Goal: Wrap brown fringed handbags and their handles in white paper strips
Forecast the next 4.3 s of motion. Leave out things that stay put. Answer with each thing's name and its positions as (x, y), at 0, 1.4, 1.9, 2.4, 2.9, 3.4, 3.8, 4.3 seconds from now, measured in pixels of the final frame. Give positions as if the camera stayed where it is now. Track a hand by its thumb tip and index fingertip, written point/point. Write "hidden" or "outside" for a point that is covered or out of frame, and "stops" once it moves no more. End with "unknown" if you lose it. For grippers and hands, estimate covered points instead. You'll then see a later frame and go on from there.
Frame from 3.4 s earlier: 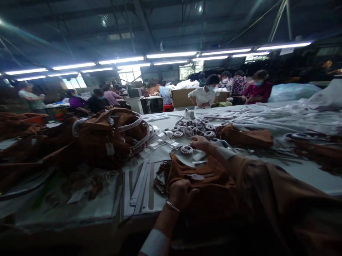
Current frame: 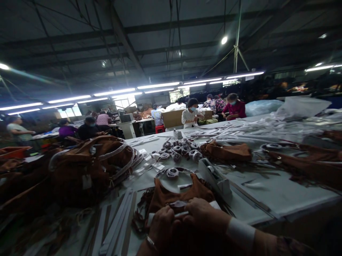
brown fringed handbag: (179, 206) (183, 210) (184, 209) (183, 209) (185, 211) stops
left hand: (178, 220)/(175, 220) (181, 215)/(179, 216) (189, 221)/(186, 219) (188, 214)/(187, 217) (188, 213)/(187, 214) stops
right hand: (187, 220)/(189, 215) (186, 216)/(188, 217) (194, 217)/(196, 219) (221, 198)/(218, 199) (220, 211)/(216, 213) (216, 212)/(210, 211) (219, 220)/(208, 212) (212, 207)/(209, 210)

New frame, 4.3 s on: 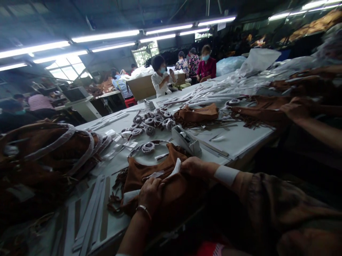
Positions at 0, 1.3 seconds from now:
right hand: (184, 171)/(182, 173) (172, 181)/(176, 183)

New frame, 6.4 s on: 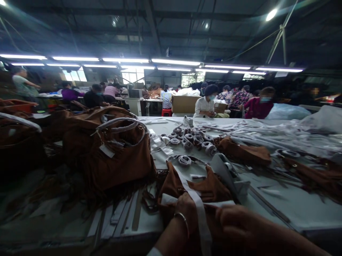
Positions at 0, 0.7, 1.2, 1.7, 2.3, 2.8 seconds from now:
brown fringed handbag: (195, 199) (199, 200) (202, 200) (207, 204) stops
folded white paper strip: (198, 203) (201, 203) (203, 202) (206, 203) stops
long white paper strip: (199, 206) (230, 239) outside outside (238, 244) (241, 241)

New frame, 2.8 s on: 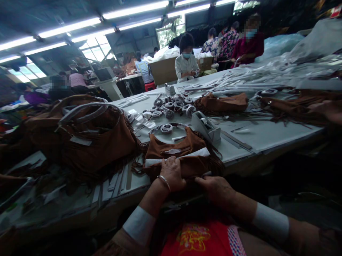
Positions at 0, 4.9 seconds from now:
brown fringed handbag: (181, 156) (177, 151)
folded white paper strip: (180, 157) (176, 149)
left hand: (186, 181)/(181, 165) (176, 165)/(179, 153)

